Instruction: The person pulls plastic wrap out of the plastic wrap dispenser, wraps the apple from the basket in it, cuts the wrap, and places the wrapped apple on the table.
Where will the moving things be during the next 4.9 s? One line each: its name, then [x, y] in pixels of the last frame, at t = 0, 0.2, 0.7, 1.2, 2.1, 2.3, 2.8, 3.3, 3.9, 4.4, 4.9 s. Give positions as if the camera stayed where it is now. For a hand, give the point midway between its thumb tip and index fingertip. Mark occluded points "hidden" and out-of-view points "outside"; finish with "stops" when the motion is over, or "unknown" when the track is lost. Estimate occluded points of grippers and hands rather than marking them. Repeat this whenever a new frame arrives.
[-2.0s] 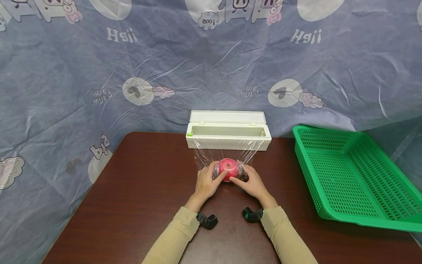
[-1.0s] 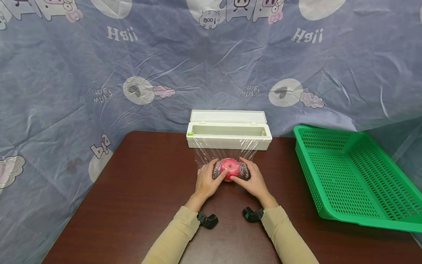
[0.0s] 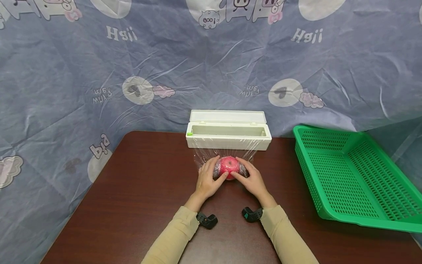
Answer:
red apple: [229, 167] [230, 166] [229, 164] [228, 159] [228, 157] [228, 158] [227, 157] [228, 157] [226, 157] stops
clear plastic wrap sheet: [229, 153] [228, 152] [227, 150] [227, 149] [226, 149] [226, 149] [226, 148] [224, 149] [218, 152] [208, 154] [208, 154]
left hand: [228, 165] [230, 165] [227, 161] [224, 160] [226, 158] [225, 158] [225, 158] [221, 156] [204, 146] [195, 138] [195, 134]
right hand: [239, 166] [241, 163] [237, 166] [238, 161] [238, 158] [238, 159] [238, 157] [240, 155] [239, 149] [231, 141] [217, 135]

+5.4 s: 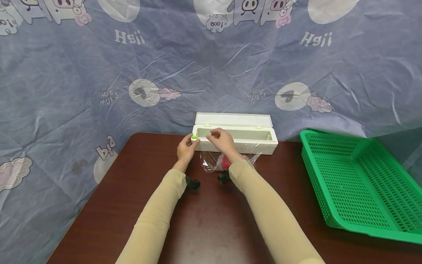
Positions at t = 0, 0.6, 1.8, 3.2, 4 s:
right hand: [213, 134] [206, 134] [201, 136] [203, 136] [205, 137]

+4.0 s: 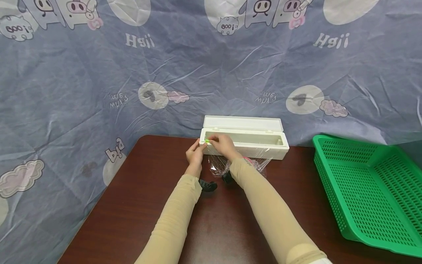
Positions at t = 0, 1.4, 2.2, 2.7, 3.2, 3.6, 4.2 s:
green slide cutter: [207, 142] [213, 142] [216, 141] [219, 142] [220, 142] [222, 142] [224, 142]
right hand: [214, 140] [219, 141] [223, 141] [225, 142] [226, 142] [228, 142] [230, 142]

